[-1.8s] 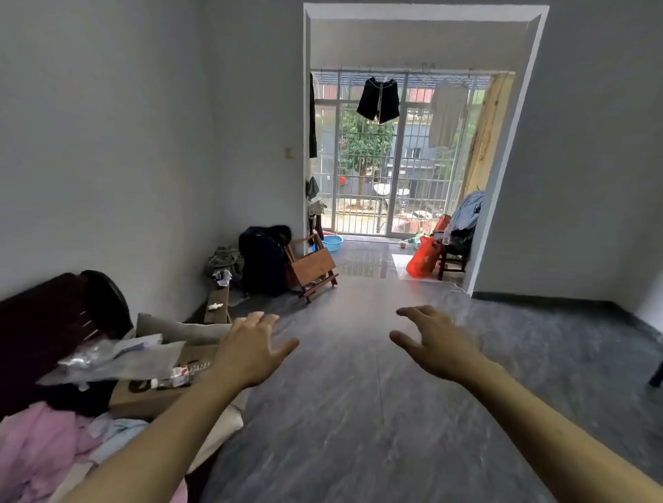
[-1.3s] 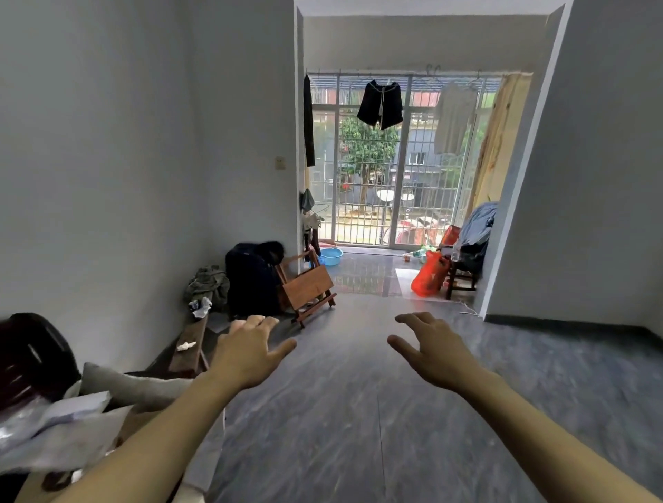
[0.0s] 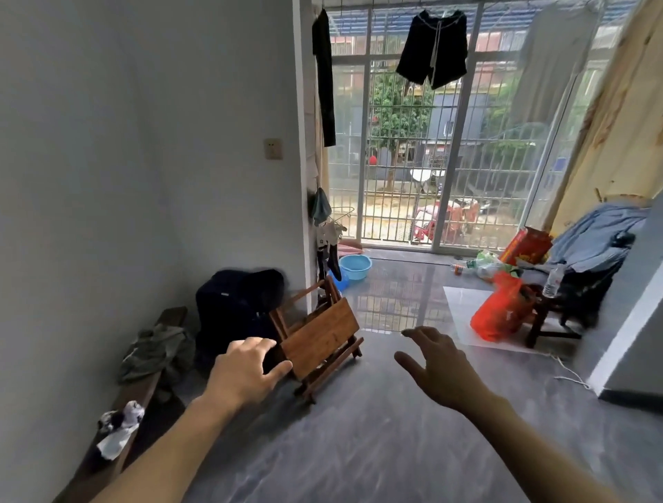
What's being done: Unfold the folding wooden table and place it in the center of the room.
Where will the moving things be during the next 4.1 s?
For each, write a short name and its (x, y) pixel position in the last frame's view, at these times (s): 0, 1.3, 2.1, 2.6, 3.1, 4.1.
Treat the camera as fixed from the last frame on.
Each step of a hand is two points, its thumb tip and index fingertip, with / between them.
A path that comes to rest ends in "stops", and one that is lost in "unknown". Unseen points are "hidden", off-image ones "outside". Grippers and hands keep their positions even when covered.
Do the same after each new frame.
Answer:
folding wooden table: (320, 339) (320, 339) (320, 339) (320, 339) (325, 339) (347, 326)
left hand: (291, 360)/(275, 337) (325, 253)/(313, 252) (307, 270)/(298, 274) (305, 294)/(293, 289) (310, 302)/(305, 296) (348, 284)/(347, 280)
right hand: (396, 352)/(404, 329) (351, 245)/(352, 243) (319, 265)/(315, 263) (318, 291)/(308, 281) (326, 296)/(318, 289) (357, 275)/(354, 274)

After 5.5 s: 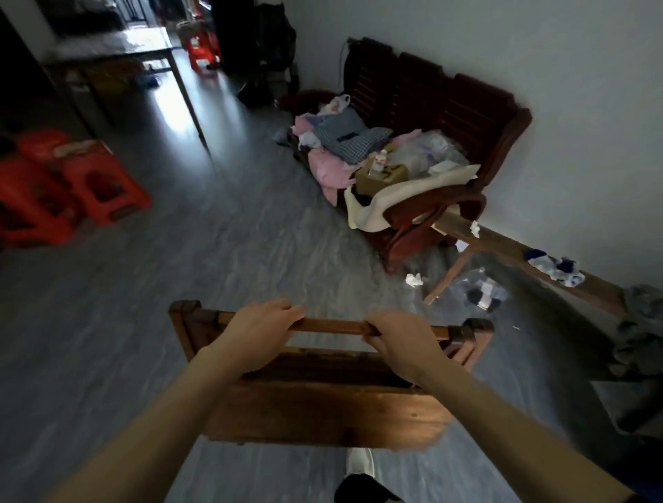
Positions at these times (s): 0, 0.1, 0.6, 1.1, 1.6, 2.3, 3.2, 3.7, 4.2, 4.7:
folding wooden table: (329, 379) (321, 354) (294, 273) (283, 258) (282, 258) (272, 257) (270, 248) (254, 248) (258, 264) (262, 283)
left hand: (297, 323)/(304, 321) (292, 314)/(297, 312) (270, 245)/(273, 244) (261, 246)/(265, 241) (268, 254)/(269, 249) (258, 251)/(261, 244) (219, 264)/(231, 250) (202, 266)/(218, 252) (204, 273)/(218, 258) (224, 301)/(229, 286)
right hand: (363, 333)/(368, 339) (354, 315)/(358, 319) (318, 238)/(317, 236) (298, 233)/(296, 232) (296, 241)/(292, 240) (273, 249)/(274, 242) (219, 264)/(231, 249) (204, 271)/(221, 256) (213, 293)/(233, 287) (227, 307)/(238, 299)

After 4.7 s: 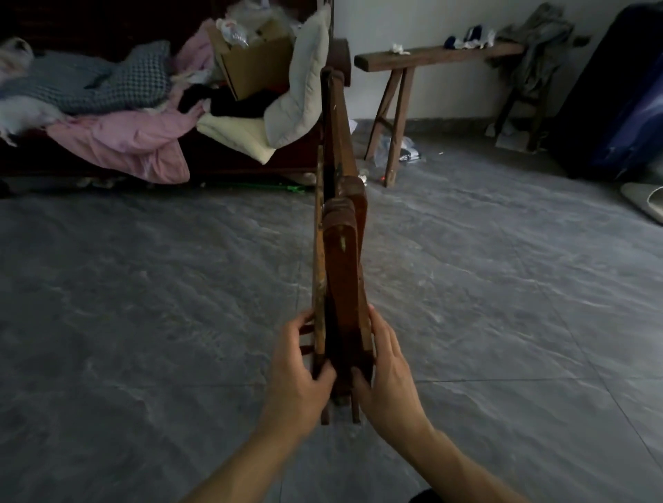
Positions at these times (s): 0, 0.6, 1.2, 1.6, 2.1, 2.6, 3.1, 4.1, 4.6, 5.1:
folding wooden table: (340, 249) (339, 252) (347, 220) (326, 208) (315, 175) (338, 145) (349, 102) (330, 121) (270, 197) (283, 232)
left hand: (337, 355)/(317, 311) (324, 364)/(308, 308) (242, 345)/(245, 300) (163, 328)/(188, 277) (52, 254)/(112, 193) (41, 222)/(120, 156) (22, 199)/(127, 134) (264, 199)/(328, 173) (207, 314)/(273, 262) (253, 351)/(305, 284)
right hand: (353, 362)/(371, 302) (384, 355)/(390, 296) (476, 324)/(474, 274) (480, 297)/(472, 244) (506, 255)/(477, 223) (606, 170)/(561, 155) outside/(640, 89) (551, 140)/(457, 117) (370, 257)/(348, 262) (368, 303)/(348, 304)

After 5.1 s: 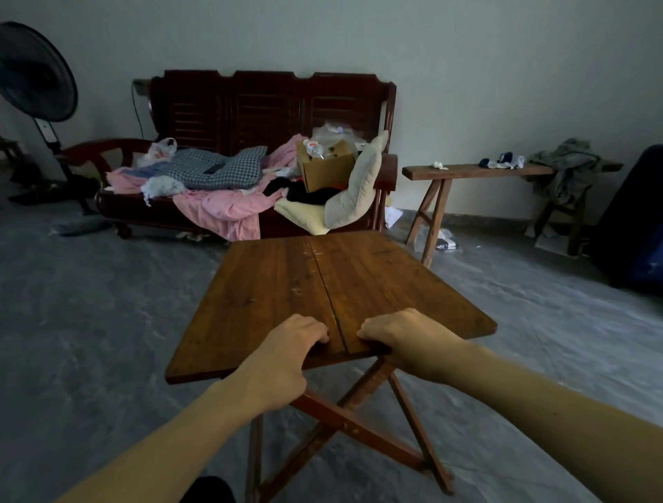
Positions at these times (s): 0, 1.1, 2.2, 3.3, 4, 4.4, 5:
folding wooden table: (326, 296) (336, 336) (336, 336) (336, 336) (335, 332) (316, 339) (239, 440)
left hand: (299, 362)/(336, 327) (342, 375)/(336, 353) (276, 348)/(287, 297) (202, 338)/(268, 302) (203, 303)/(249, 303) (165, 330)/(219, 318) (10, 439)/(86, 416)
right hand: (373, 347)/(360, 346) (360, 381)/(354, 342) (321, 332)/(325, 298) (203, 381)/(283, 362) (204, 432)/(268, 378) (183, 502)/(256, 408) outside

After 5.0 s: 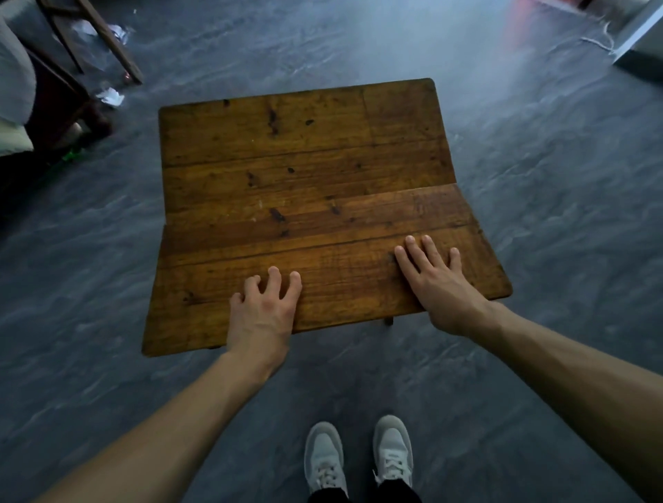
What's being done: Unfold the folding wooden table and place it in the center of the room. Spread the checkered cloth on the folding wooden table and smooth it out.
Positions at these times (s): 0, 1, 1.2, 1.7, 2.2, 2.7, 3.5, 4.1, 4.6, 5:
folding wooden table: (314, 213) (509, 298) (495, 284) (458, 273) (450, 290) stops
left hand: (281, 337)/(294, 272) (459, 420)/(502, 372) (437, 392)/(481, 347) (375, 359)/(418, 322) (365, 391)/(406, 347) (415, 380)/(398, 318) outside outside outside outside
right hand: (437, 297)/(402, 241) (649, 474)/(629, 395) (613, 450)/(602, 373) (525, 437)/(532, 368) (500, 460)/(516, 389) (597, 428)/(615, 369) outside outside outside outside

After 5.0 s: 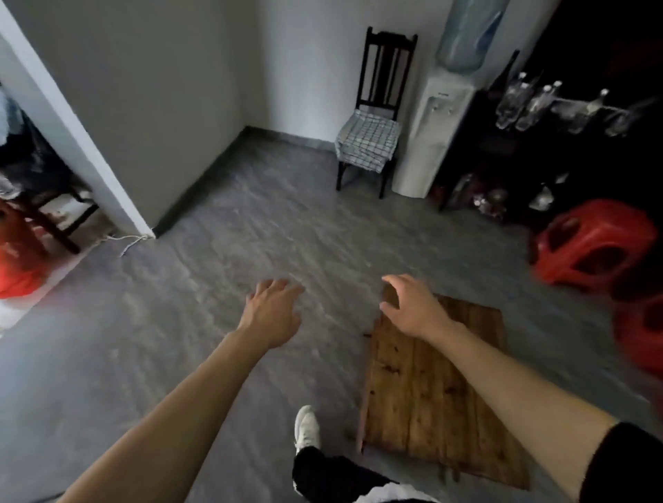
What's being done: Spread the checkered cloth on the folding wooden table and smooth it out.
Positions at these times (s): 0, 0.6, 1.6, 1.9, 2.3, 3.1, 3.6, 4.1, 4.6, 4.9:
folding wooden table: (443, 382) (443, 382) (443, 382) (444, 367) (442, 363) (368, 337) (325, 320) (302, 313) (300, 323) (299, 318)
left hand: (301, 309)/(304, 283) (389, 264)/(401, 256) (381, 329)/(410, 330) (374, 321)/(401, 337) (383, 317)/(407, 333) (313, 299)/(333, 311) (275, 284)/(294, 296) (241, 275)/(266, 290) (247, 284)/(267, 299) (250, 281)/(268, 296)
right hand: (380, 303)/(385, 278) (441, 276)/(452, 268) (373, 356)/(405, 367) (371, 384)/(405, 379) (376, 381)/(407, 375) (300, 360)/(328, 353) (255, 341)/(283, 335) (228, 333)/(259, 329) (232, 337)/(259, 339) (231, 333)/(259, 332)

